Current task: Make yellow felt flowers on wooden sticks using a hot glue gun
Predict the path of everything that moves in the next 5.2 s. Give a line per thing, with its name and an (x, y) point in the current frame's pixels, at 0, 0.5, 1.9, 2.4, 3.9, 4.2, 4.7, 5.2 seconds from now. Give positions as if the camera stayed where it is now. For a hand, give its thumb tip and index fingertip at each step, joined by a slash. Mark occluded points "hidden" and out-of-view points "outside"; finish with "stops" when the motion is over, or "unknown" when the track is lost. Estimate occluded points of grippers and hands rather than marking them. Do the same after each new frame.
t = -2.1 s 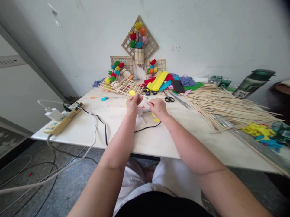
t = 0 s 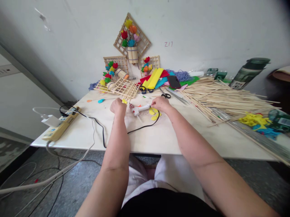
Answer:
yellow felt petal: hidden (152, 112) (142, 98) (144, 98) (142, 98) (142, 97) (143, 97) (146, 99)
thin wooden stick: hidden hidden hidden hidden hidden (177, 91) (155, 97) hidden
left hand: (123, 105)/(123, 101) (123, 96)/(123, 93) (145, 97)/(145, 100) (147, 98)/(147, 100) (146, 97)/(145, 100) (145, 96)/(144, 100) (145, 97)/(144, 100) (150, 99)/(148, 103)
right hand: (153, 106)/(151, 106) (155, 113)/(150, 111) (147, 99)/(146, 101) (180, 99)/(181, 98) (187, 95)/(187, 95) (178, 91)/(177, 92) (155, 98)/(157, 99) (158, 87)/(159, 89)

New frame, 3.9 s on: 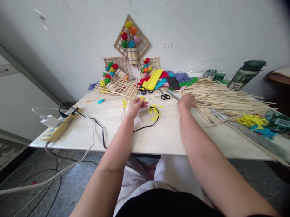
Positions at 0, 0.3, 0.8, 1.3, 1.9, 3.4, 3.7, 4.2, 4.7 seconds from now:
yellow felt petal: (142, 98) (142, 98) (143, 98) (146, 100) (148, 100) (151, 104) (150, 102) (147, 100) (146, 101)
thin wooden stick: hidden (177, 92) (155, 98) hidden hidden (151, 114) hidden hidden hidden
left hand: (146, 98)/(145, 100) (145, 96)/(144, 100) (145, 98)/(144, 101) (150, 99)/(148, 103) (153, 100)/(150, 104) (155, 106)/(152, 108) (153, 104)/(151, 106) (151, 102)/(150, 103) (150, 103)/(148, 98)
right hand: (186, 96)/(186, 96) (178, 92)/(176, 93) (154, 99)/(157, 100) (158, 88)/(159, 90) (157, 86)/(158, 90) (154, 88)/(157, 91) (152, 88)/(155, 90) (154, 87)/(155, 93) (149, 100)/(151, 103)

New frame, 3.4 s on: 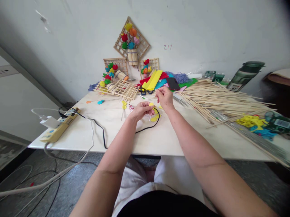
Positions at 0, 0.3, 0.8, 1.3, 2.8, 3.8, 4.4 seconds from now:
yellow felt petal: (151, 104) (150, 103) (147, 101) (146, 102) (143, 96) stops
left hand: (155, 107)/(152, 109) (153, 105)/(151, 107) (151, 103)/(149, 104) (150, 103)/(148, 99) (144, 98)/(143, 99) stops
right hand: (154, 89)/(157, 91) (152, 89)/(155, 91) (154, 88)/(155, 94) (149, 101)/(151, 104) (146, 102)/(148, 105) (144, 103)/(146, 106) (143, 102)/(145, 107)

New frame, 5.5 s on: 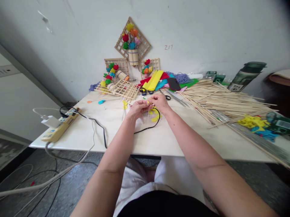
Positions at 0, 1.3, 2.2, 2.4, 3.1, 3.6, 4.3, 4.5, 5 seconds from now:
white hot glue gun: (143, 109) (143, 109) (139, 111) (142, 108) (147, 93) (151, 91) stops
yellow felt petal: (148, 102) (131, 91) (129, 90) (119, 92) (136, 95) stops
thin wooden stick: (149, 113) hidden hidden hidden (140, 109) stops
left hand: (150, 104)/(149, 104) (133, 94)/(131, 96) (131, 93)/(130, 95) (124, 93)/(122, 95) (139, 97)/(137, 99) stops
right hand: (148, 99)/(149, 101) (144, 105)/(145, 107) (144, 111)/(139, 107) (147, 107)/(144, 103) (144, 99)/(149, 104) (147, 99)/(150, 100) (148, 100)/(151, 101) stops

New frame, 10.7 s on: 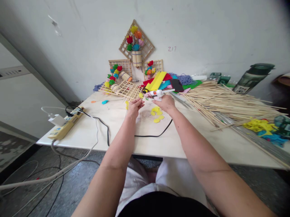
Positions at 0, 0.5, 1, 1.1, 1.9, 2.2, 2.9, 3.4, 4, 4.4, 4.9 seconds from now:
white hot glue gun: (155, 94) (154, 95) (155, 93) (157, 91) (144, 109) (140, 113) (145, 115) stops
yellow felt petal: (141, 95) (140, 95) (141, 95) (140, 94) (127, 89) (131, 90) (135, 91) (140, 93) (143, 94) (141, 92) (140, 91)
thin wooden stick: (141, 111) (141, 111) (141, 111) (141, 110) (131, 102) (133, 103) (137, 106) (140, 109) (141, 110) (140, 108) (139, 107)
left hand: (143, 99)/(141, 100) (143, 99)/(141, 99) (143, 99)/(141, 99) (142, 98)/(140, 98) (130, 94)/(128, 94) (133, 95)/(130, 94) (137, 96)/(135, 96) (142, 98)/(140, 97) (144, 99)/(142, 99) (143, 97)/(141, 97) (143, 96)/(141, 97)
right hand: (153, 101)/(157, 99) (152, 101)/(156, 100) (152, 99)/(156, 98) (153, 98)/(157, 98) (146, 112)/(146, 106) (140, 117)/(141, 114) (164, 101)/(162, 102) (181, 103)/(183, 102) (186, 102)/(184, 102) stops

